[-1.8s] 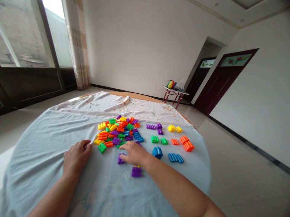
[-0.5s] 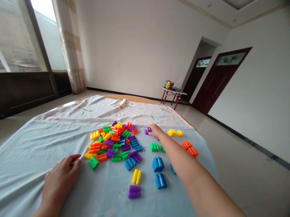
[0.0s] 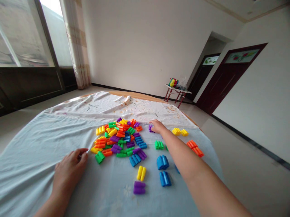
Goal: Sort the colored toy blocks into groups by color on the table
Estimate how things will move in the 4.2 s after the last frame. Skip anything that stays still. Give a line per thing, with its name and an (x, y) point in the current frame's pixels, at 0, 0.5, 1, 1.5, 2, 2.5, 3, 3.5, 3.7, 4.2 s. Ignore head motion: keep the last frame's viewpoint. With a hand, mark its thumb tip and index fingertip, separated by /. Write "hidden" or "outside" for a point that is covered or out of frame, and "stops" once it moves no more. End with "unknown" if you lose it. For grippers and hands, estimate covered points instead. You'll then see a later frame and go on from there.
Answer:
purple toy block: (142, 155) (142, 155) (142, 155) (142, 155) (142, 155) (142, 155) (140, 154) (151, 130) (153, 127) (151, 129)
right hand: (152, 129)/(149, 124) (154, 129)/(151, 125) (159, 127)/(155, 124) (160, 131)/(156, 128) (140, 144)/(135, 139) (141, 158)/(132, 150) (136, 159)/(139, 154) (151, 134)/(148, 128) (154, 129)/(151, 126) (151, 131)/(147, 125)

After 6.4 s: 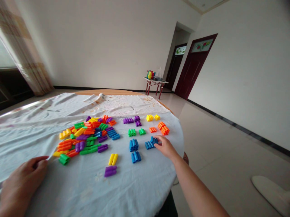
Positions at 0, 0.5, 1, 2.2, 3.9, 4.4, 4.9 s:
purple two-tube toy block: (111, 171) (111, 171) (111, 171) (102, 169) (129, 117) hidden hidden
right hand: (155, 145)/(153, 137) (154, 146)/(148, 138) (149, 144)/(145, 137) (104, 172)/(95, 165) (130, 120)/(126, 116) (128, 122)/(124, 116) (128, 122)/(123, 118)

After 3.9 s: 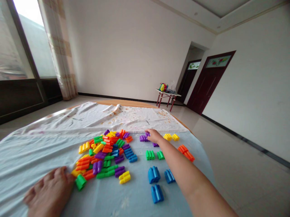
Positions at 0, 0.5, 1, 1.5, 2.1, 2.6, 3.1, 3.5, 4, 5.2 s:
purple two-tube toy block: (120, 172) (120, 172) (120, 172) (120, 172) (118, 170) (117, 168) (119, 161) (121, 165) (137, 147) (149, 135)
green two-tube toy block: (111, 173) (111, 173) (111, 173) (111, 173) (111, 179) (109, 172) (111, 164) (111, 167) (105, 166) (110, 183)
green two-tube toy block: (101, 175) (101, 175) (101, 175) (101, 175) (105, 195) stops
right hand: (149, 138)/(144, 132) (146, 140)/(141, 132) (145, 139)/(141, 133) (116, 171)/(123, 165) (117, 180)/(115, 165) (113, 177)/(116, 167) (115, 168)/(118, 159) (117, 174)/(118, 163) (135, 152)/(135, 145) (148, 138)/(144, 132)

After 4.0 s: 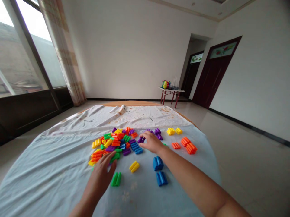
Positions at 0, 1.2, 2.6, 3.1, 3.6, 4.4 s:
purple two-tube toy block: (141, 140) (152, 130) hidden hidden hidden hidden
green two-tube toy block: (115, 157) (120, 171) (125, 184) (143, 157) (159, 142) (154, 141)
left hand: (117, 159)/(116, 151) (87, 161)/(86, 163) (90, 160)/(89, 163) unknown
right hand: (140, 145)/(139, 138) (151, 132)/(147, 127) (124, 194)/(123, 179) (147, 163)/(143, 151) (162, 144)/(157, 138) (157, 145)/(151, 139)

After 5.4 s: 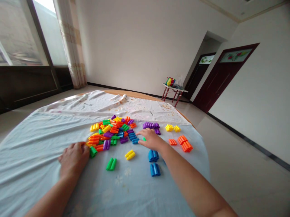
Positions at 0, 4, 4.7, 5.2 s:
green two-tube toy block: (145, 139) hidden (152, 138) (152, 138)
green two-tube toy block: (111, 164) (111, 164) (116, 162) (129, 152)
right hand: (138, 143)/(135, 137) (146, 145)/(143, 140) (115, 170)/(112, 159) (129, 159)/(124, 148)

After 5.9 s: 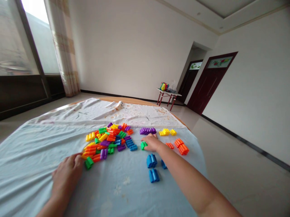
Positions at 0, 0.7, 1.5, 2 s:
blue ridged toy block: (133, 148) (135, 148) (121, 157) (116, 160)
purple two-tube toy block: (121, 148) (117, 153) (111, 160) (108, 161)
right hand: (145, 147)/(140, 142) (113, 151)/(119, 139) (124, 161)/(122, 152) (113, 168)/(119, 158)

